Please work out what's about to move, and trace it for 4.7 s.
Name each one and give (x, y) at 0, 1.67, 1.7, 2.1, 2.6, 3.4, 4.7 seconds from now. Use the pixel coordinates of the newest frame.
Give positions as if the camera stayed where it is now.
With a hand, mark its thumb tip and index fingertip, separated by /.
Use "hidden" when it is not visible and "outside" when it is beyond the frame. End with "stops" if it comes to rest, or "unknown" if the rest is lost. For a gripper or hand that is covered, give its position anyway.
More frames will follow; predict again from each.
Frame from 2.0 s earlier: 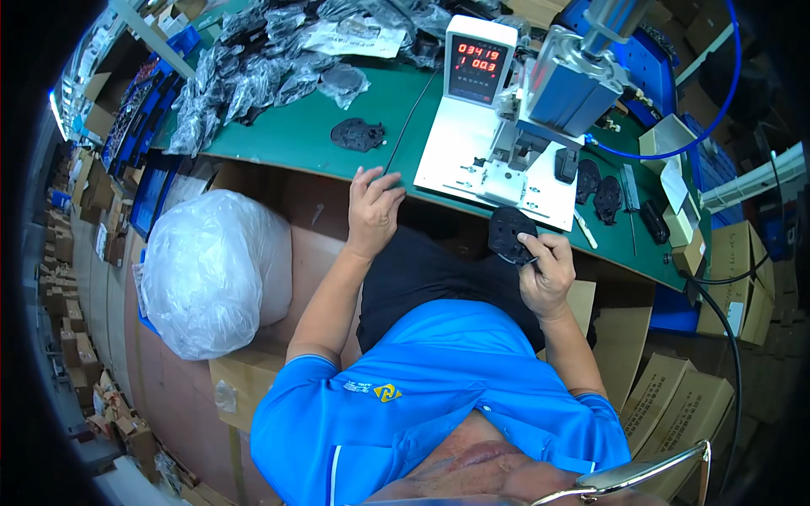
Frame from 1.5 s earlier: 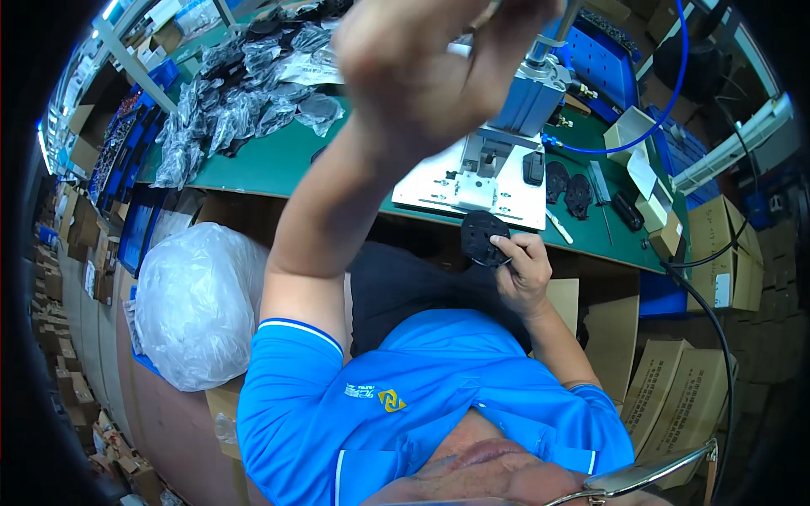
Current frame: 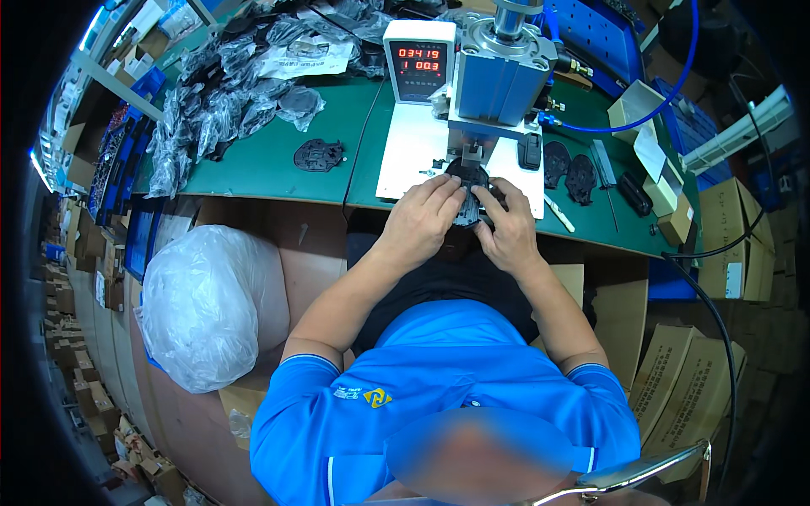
black plastic mouse base: (467, 194) (464, 196) (464, 196) (467, 196) (464, 195) (499, 211) hidden
black plastic mouse base: (319, 156) (319, 156) (319, 156) (326, 159) (322, 190) (434, 209) (468, 193)
left hand: (448, 209)/(460, 189) (394, 198)/(399, 169) (377, 188)/(378, 159) (330, 168)/(322, 152) (332, 214)/(321, 182) (408, 225)/(437, 203) (450, 210)/(469, 193)
right hand: (478, 223)/(476, 189) (481, 219)/(476, 190) (481, 220)/(475, 190) (486, 220)/(478, 191) (483, 221)/(476, 191) (517, 225)/(515, 207) (540, 255)/(540, 245)

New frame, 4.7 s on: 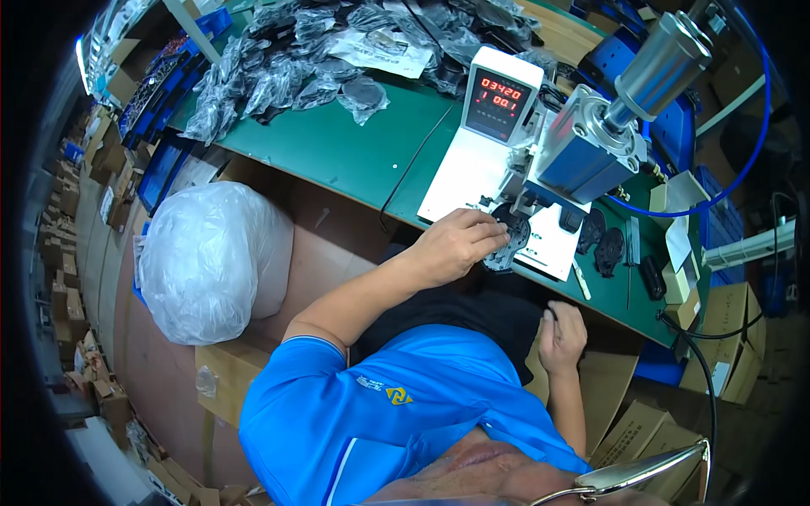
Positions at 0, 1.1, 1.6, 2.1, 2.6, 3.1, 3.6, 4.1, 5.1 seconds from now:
black plastic mouse base: (506, 237) (509, 255) (515, 253) (508, 251) (512, 253) (513, 257) (514, 261) (517, 258) (530, 265)
bunch of black plastic mouse bases: hidden outside outside (401, 77) (393, 136) stops
bunch of black plastic mouse bases: hidden hidden hidden hidden hidden outside (361, 5) (391, 96) (391, 96)
left hand: (483, 247)/(507, 236) (400, 12)/outside outside (379, 109)/(395, 87) (371, 15)/outside (375, 1)/(375, 2) (368, 25)/(377, 16) (372, 67)/(374, 54) (357, 32)/(341, 38)
right hand: (552, 311)/(555, 302) (521, 280)/(521, 265) (521, 285)/(519, 271) (523, 272)/(521, 257) (523, 278)/(528, 263) (526, 285)/(530, 273) (517, 293)/(527, 269) (519, 295)/(530, 268) (544, 284)/(549, 272)

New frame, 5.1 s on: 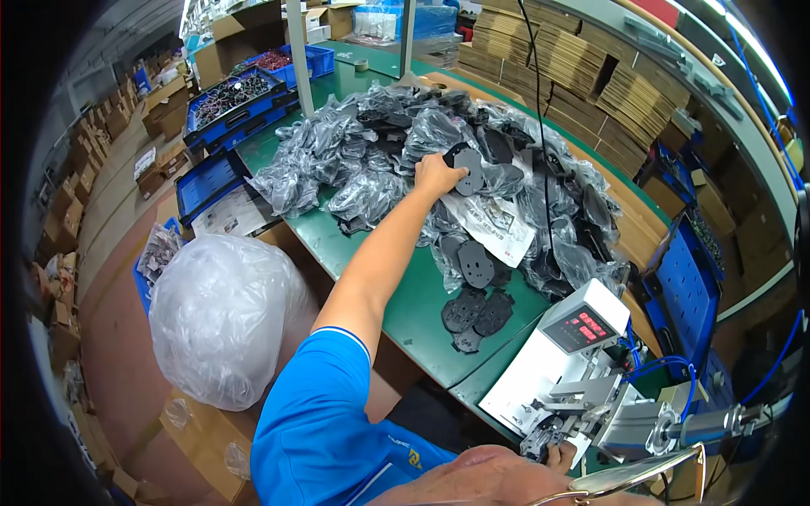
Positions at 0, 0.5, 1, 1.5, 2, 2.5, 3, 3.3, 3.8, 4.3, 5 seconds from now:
black plastic mouse base: (542, 439) (542, 436) (544, 438) (544, 443) (543, 447) (543, 451) (542, 439) (539, 428) (544, 428) (539, 474) outside
bunch of black plastic mouse bases: (464, 170) (461, 168) (467, 267) (440, 280) (440, 280) (440, 280) hidden hidden hidden hidden hidden
bunch of black plastic mouse bases: hidden hidden (384, 145) (394, 137) (386, 132) (449, 182) (483, 293) (484, 289) (484, 289) (484, 289) hidden
black plastic mouse base: hidden hidden hidden (425, 292) (425, 292) (425, 292) (425, 292) (425, 297) (422, 300) (428, 292) (423, 323)
left hand: (468, 171)/(447, 166) (463, 169)/(455, 167) (466, 259)/(446, 235) (387, 144)/(403, 125) (379, 128)/(387, 117) (420, 193)/(449, 171) (454, 312)/(492, 296) (415, 297)/(425, 272) (417, 316)/(416, 291) (430, 299)/(416, 253) (410, 315)/(414, 285)
right hand: (546, 453)/(555, 445) (530, 451)/(551, 438) (531, 456)/(551, 441) (533, 461)/(525, 463) (536, 466)/(535, 460) (520, 471)/(550, 450) (525, 457)/(550, 441) (525, 447)/(548, 432) (538, 448)/(548, 427) (537, 490)/(543, 476) outside

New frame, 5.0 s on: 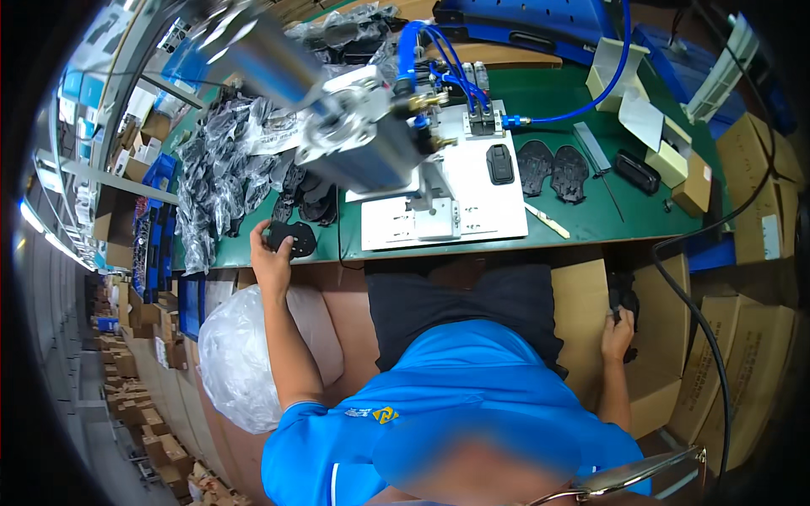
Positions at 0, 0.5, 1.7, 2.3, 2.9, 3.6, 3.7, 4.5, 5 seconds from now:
black plastic mouse base: (290, 238) hidden (412, 240) (430, 233) stops
black plastic mouse base: hidden hidden (277, 194) (277, 194) (282, 220) (311, 254) (312, 254) (313, 252) (316, 261)
left hand: (290, 240)/(271, 222) (274, 253)/(269, 243) (414, 262)/(422, 242) (438, 255)/(441, 228) (307, 232)/(294, 221) (341, 270)/(325, 245) (336, 271)/(324, 244) (332, 269)/(324, 244) (341, 271)/(328, 248)
right hand: (610, 312)/(618, 306) (614, 315)/(621, 320) (522, 271)/(523, 254) (464, 246)/(452, 216) stops

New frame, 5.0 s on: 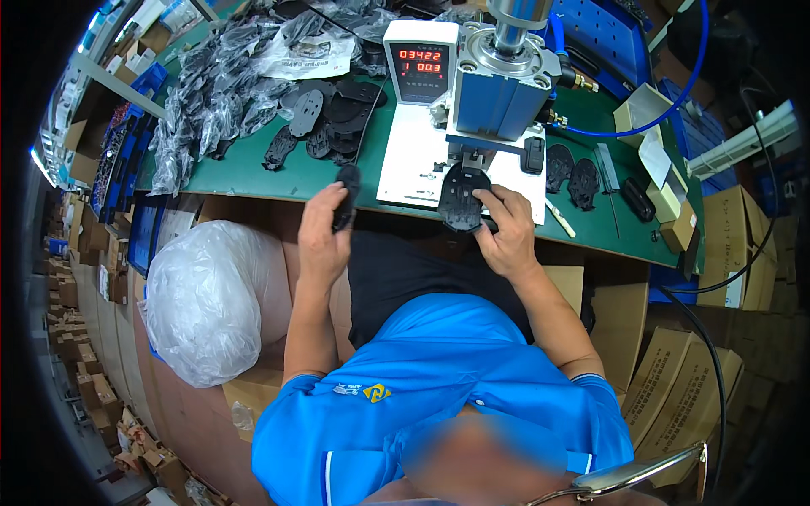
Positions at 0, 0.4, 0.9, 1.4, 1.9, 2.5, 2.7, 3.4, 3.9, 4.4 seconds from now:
black plastic mouse base: (464, 197) (552, 247) (604, 338) hidden hidden hidden hidden hidden hidden hidden
black plastic mouse base: (346, 197) (465, 197) (471, 197) (465, 198) (462, 202) (464, 199) (463, 200) (511, 213) (617, 312) (582, 276)
black plastic mouse base: (280, 148) (280, 148) (280, 148) (280, 148) (280, 148) (297, 178) (297, 192) (444, 205) (470, 196) (466, 197)
left hand: (346, 219)/(342, 191) (452, 223)/(465, 197) (452, 222)/(473, 194) (451, 221)/(468, 192) (328, 170)/(319, 141) (320, 208)/(299, 181) (304, 217)/(299, 190) (421, 229)/(443, 204) (448, 218)/(469, 195) (446, 215)/(464, 195)
right hand: (477, 221)/(479, 193) (556, 263)/(562, 240) (602, 340)/(616, 334) (506, 235)/(507, 208) (481, 228)/(479, 200) (476, 231)/(476, 202) (473, 231)/(473, 202) (514, 226)/(520, 206) (613, 319)/(621, 311) (568, 289)/(580, 281)

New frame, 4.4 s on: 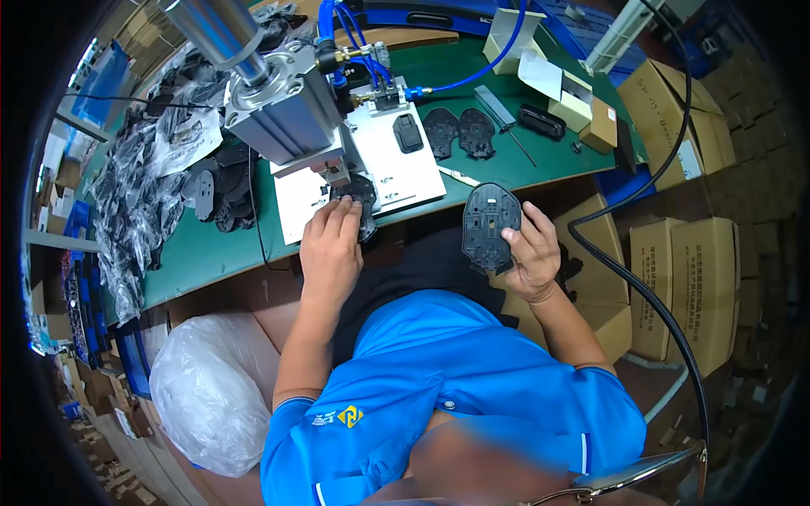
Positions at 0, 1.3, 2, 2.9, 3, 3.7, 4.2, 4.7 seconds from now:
black plastic mouse base: (491, 228) (586, 241) hidden hidden hidden hidden hidden hidden
black plastic mouse base: (356, 205) (356, 206) (359, 200) (363, 203) (361, 203) (360, 204) (534, 223) (578, 274)
black plastic mouse base: (204, 195) (204, 195) (204, 195) (205, 196) (201, 209) (256, 271) (358, 201) (360, 202)
left hand: (349, 229)/(355, 203) (356, 229)/(358, 201) (363, 239)/(361, 204) (205, 212)/(198, 218) (204, 220)/(195, 225) (265, 284)/(255, 261) (361, 228)/(367, 209) (358, 223)/(367, 206)
right hand: (500, 242)/(505, 229) (581, 244)/(587, 234) (394, 224)/(376, 201) (387, 222)/(371, 204) (388, 222)/(372, 204) (383, 220)/(373, 201) (541, 239)/(544, 224) (572, 287)/(577, 283)

